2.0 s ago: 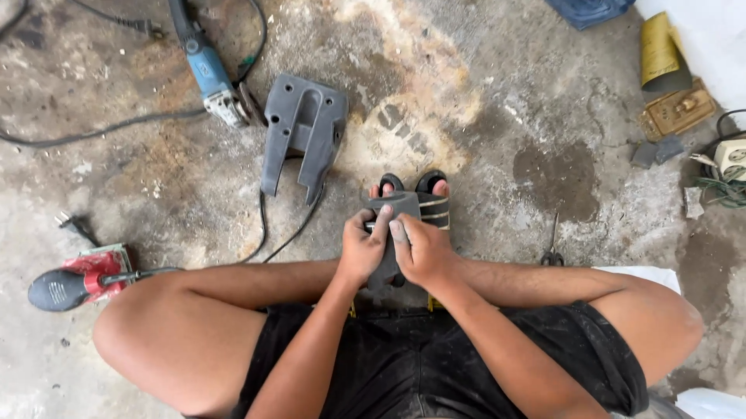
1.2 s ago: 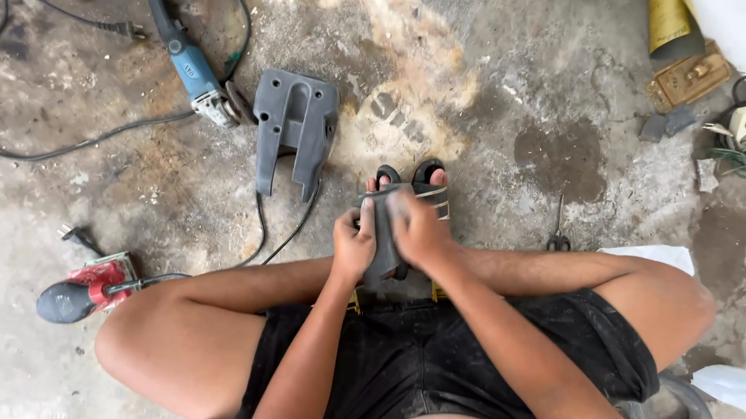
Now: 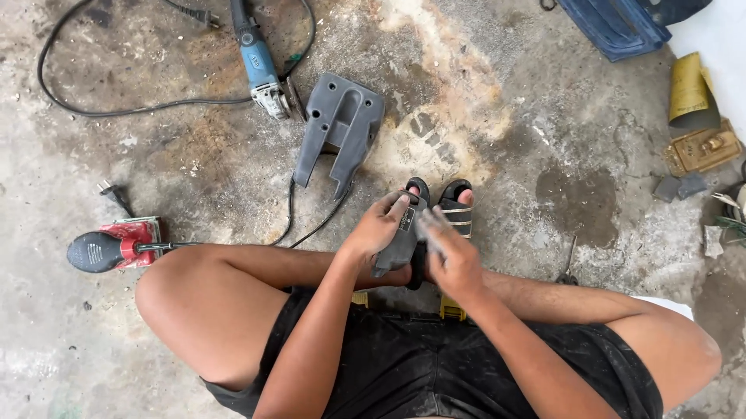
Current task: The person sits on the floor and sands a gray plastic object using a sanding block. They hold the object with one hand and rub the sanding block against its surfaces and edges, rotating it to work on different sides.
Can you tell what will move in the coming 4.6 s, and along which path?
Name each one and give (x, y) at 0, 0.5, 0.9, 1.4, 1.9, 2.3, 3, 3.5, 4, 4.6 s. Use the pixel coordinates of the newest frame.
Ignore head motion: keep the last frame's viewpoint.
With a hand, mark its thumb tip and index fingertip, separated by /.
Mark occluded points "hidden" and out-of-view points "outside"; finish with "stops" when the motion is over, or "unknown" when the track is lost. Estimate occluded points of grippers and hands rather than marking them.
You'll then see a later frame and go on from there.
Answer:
gray box-shaped plastic cover: (400, 239) (392, 245) (384, 236) (390, 238) (409, 210) (410, 212) (447, 205) (450, 216) (395, 213) (403, 212)
small gray sanding block: (427, 223) (416, 220) (402, 240) (409, 225) (467, 225) (459, 222) (481, 213) (497, 206) (434, 225) (433, 210)
left hand: (402, 197)/(406, 194) (399, 195)/(406, 196) (389, 193)/(398, 197) (392, 192)/(398, 195) (360, 182)/(371, 194) (404, 192)/(369, 202) (458, 256)/(427, 229) (429, 207)/(414, 205) (387, 196)/(354, 187) (421, 215)/(373, 180)
right hand: (429, 240)/(418, 224) (422, 233)/(410, 216) (406, 256)/(394, 240) (408, 249)/(395, 237) (465, 232)/(464, 215) (455, 229)/(453, 209) (463, 205)/(440, 205) (484, 205)/(482, 205) (429, 229)/(424, 214) (425, 225)/(430, 203)

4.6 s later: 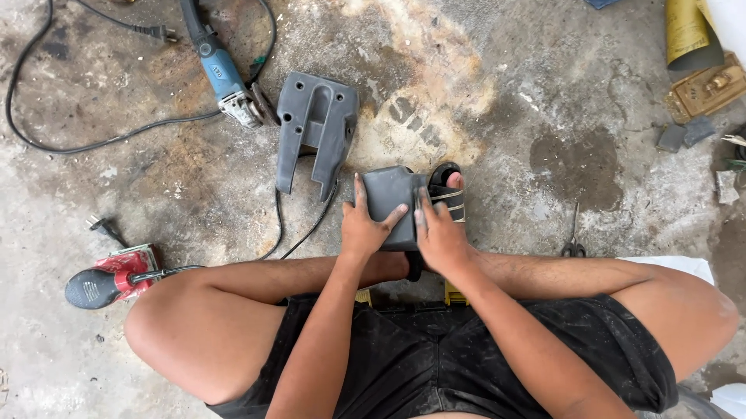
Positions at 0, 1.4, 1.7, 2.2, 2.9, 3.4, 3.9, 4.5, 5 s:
gray box-shaped plastic cover: (389, 206) (387, 200) (389, 202) (375, 189) (406, 199) (395, 189) (427, 198) (424, 192) (426, 191)
small gray sanding block: (420, 200) (429, 208) (433, 205) (419, 229) (445, 199) (449, 218) (483, 183) (468, 186) (452, 177)
left hand: (406, 208)/(354, 177) (368, 176)/(362, 186) (361, 178)/(369, 189) (335, 168)/(347, 177) (377, 175)/(381, 180) (355, 172)/(338, 158) (428, 225)/(405, 208) (422, 218)/(400, 195) (423, 222)/(414, 199)
right hand: (413, 216)/(416, 192) (417, 237)/(424, 192) (416, 235)/(423, 190) (418, 256)/(414, 217) (441, 194)/(439, 196) (451, 216)/(446, 214) (483, 182)/(482, 174) (467, 186)/(461, 179) (454, 190)/(442, 180)

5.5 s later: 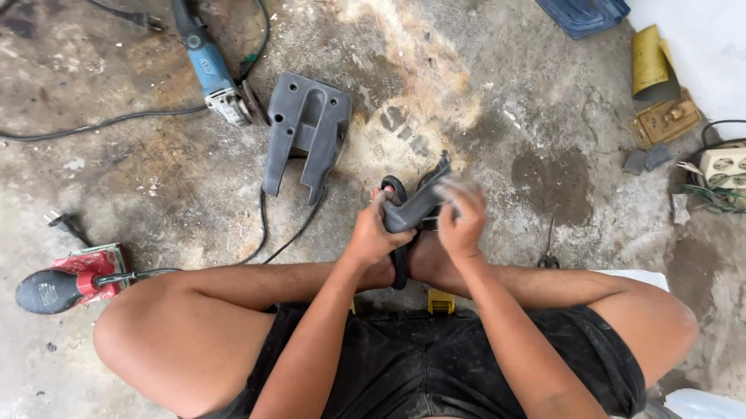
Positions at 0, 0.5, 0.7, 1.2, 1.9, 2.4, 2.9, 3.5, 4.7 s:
small gray sanding block: (448, 192) (433, 199) (405, 221) (401, 220) (426, 194) (437, 189) (436, 191) (415, 204) (440, 178)
right hand: (451, 196)/(437, 188) (440, 200)/(419, 198) (414, 228)/(395, 227) (404, 225)/(387, 227) (434, 196)/(415, 196) (445, 196)/(423, 190) (442, 196)/(423, 194) (418, 225)/(412, 233) (439, 184)/(425, 185)

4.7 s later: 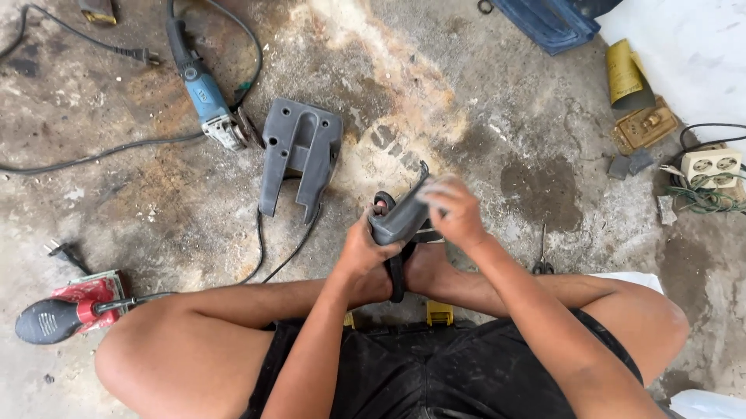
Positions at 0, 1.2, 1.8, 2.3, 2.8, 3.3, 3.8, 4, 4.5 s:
small gray sanding block: (430, 192) (490, 177) (468, 192) (464, 196) (437, 208) (430, 230) (435, 210) (427, 220) (439, 206)
right hand: (430, 197)/(417, 200) (484, 183)/(476, 171) (471, 195)/(467, 187) (466, 200)/(469, 196) (428, 201)/(429, 207) (415, 221)/(418, 226) (429, 201)/(431, 209) (415, 211)/(421, 221) (423, 196)/(432, 201)

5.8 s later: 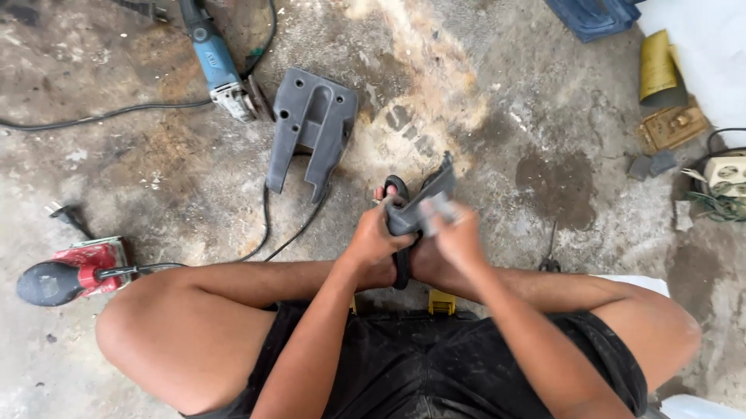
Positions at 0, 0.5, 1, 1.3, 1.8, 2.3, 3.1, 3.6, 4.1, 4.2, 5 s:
gray box-shaped plastic cover: (420, 203) (423, 200) (427, 195) (423, 197) (426, 204) (418, 198) (440, 247) (415, 244) (410, 233) stops
small gray sanding block: (438, 212) (426, 227) (431, 216) (422, 222) (472, 184) (525, 194) (521, 237) (474, 268) (440, 271) (433, 277) (425, 284)
left hand: (415, 239)/(407, 205) (417, 240)/(410, 205) (416, 236)/(409, 203) (414, 236)/(407, 203) (420, 238)/(411, 205) (418, 235)/(403, 205) (413, 251)/(406, 198) (404, 232)/(392, 171) (428, 237)/(391, 179) (426, 254)/(387, 185) (394, 213)/(369, 227)
right hand: (423, 214)/(424, 214) (409, 220)/(415, 235) (419, 209)/(419, 220) (407, 218)/(409, 228) (462, 179)/(457, 192) (534, 180)/(521, 195) (512, 230)/(508, 229) (444, 284)/(445, 270) (416, 274)/(412, 258) (409, 279)/(408, 259) (411, 272)/(421, 279)

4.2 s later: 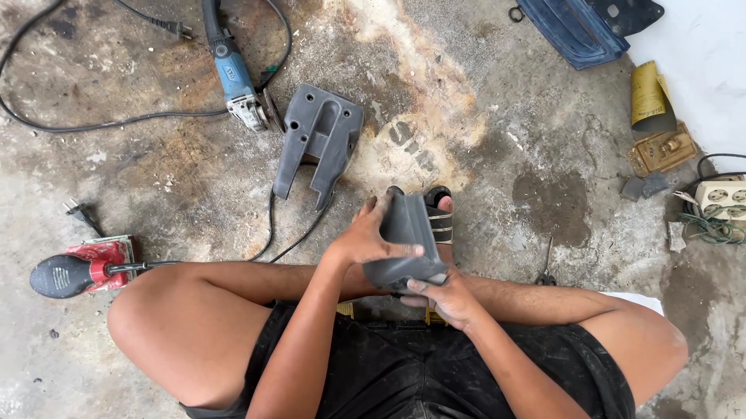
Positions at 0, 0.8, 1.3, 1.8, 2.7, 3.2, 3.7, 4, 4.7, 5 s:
gray box-shaped plastic cover: (407, 240) (411, 238) (368, 232) (360, 236) (363, 232) stops
small gray sanding block: (431, 283) (424, 288) (426, 280) (417, 260) (403, 260) (409, 231) (403, 254) (403, 251) (407, 243) (405, 239)
left hand: (425, 256)/(390, 192) (396, 217)/(371, 233) (375, 211)/(337, 203) (369, 220)/(330, 202) (369, 209)/(333, 196) stops
right hand: (408, 284)/(407, 265) (410, 276)/(419, 282) (418, 274)/(411, 269) (413, 247)/(409, 249) (389, 246)/(396, 255) (394, 217)/(400, 222) (392, 245)/(409, 246) (387, 246)/(399, 246) (395, 232)/(403, 235) (391, 231)/(399, 234)

